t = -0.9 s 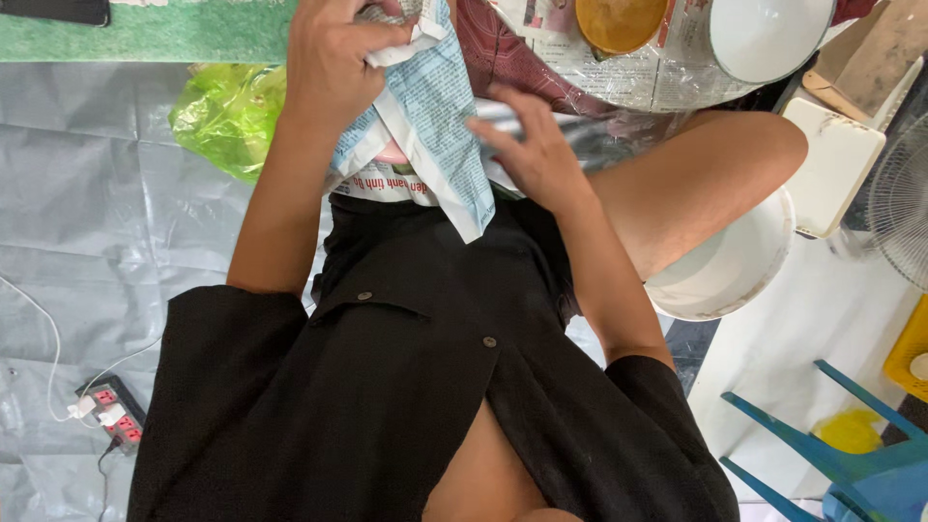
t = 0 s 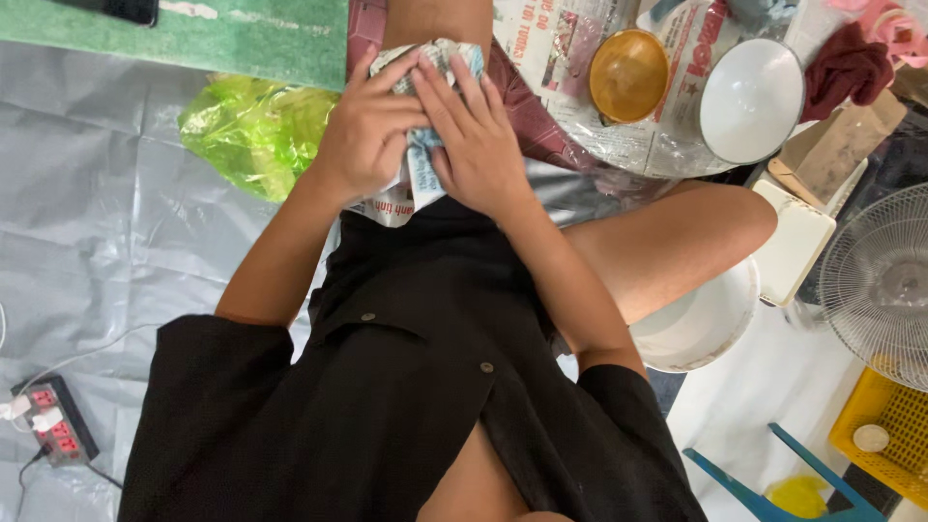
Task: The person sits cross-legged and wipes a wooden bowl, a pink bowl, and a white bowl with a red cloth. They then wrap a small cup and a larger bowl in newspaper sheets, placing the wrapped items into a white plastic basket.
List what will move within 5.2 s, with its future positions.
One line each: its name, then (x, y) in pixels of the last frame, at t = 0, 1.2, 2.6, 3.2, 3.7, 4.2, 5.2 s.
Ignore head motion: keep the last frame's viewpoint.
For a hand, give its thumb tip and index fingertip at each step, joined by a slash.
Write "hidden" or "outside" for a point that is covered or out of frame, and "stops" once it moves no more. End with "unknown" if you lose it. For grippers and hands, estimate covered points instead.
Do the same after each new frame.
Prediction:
pink bowl wrapped in blue-and-white newspaper: (418, 123) (415, 101) (467, 116) hidden hidden hidden (901, 33)
left hand: (394, 123)/(426, 119) (448, 191)/(430, 141) (414, 168)/(432, 166) (648, 130)/(707, 110) (654, 133)/(692, 89) (647, 133)/(688, 93) outside
right hand: (439, 140)/(425, 71) (438, 137)/(426, 73) (474, 174)/(453, 151) unknown

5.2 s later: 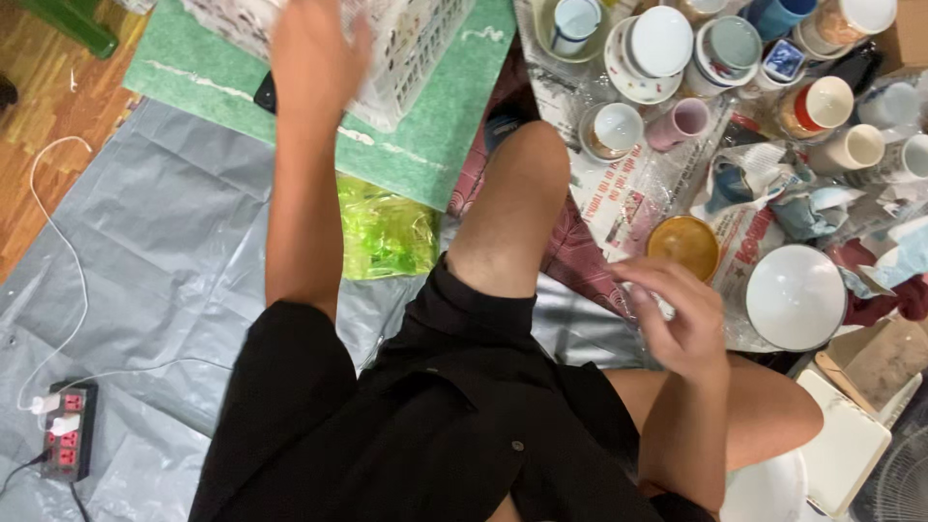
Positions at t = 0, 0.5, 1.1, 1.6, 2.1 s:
small crumpled white newspaper piece: hidden (382, 7) outside (631, 268) (639, 262)
left hand: (391, 53)/(386, 30) (380, 27)/outside (472, 40)/(491, 17) (629, 290)/(644, 289) (632, 278)/(642, 279)
right hand: (642, 286)/(624, 271) (474, 318)/(453, 295) (541, 278)/(535, 243) (653, 299)/(632, 275) (665, 286)/(668, 280)

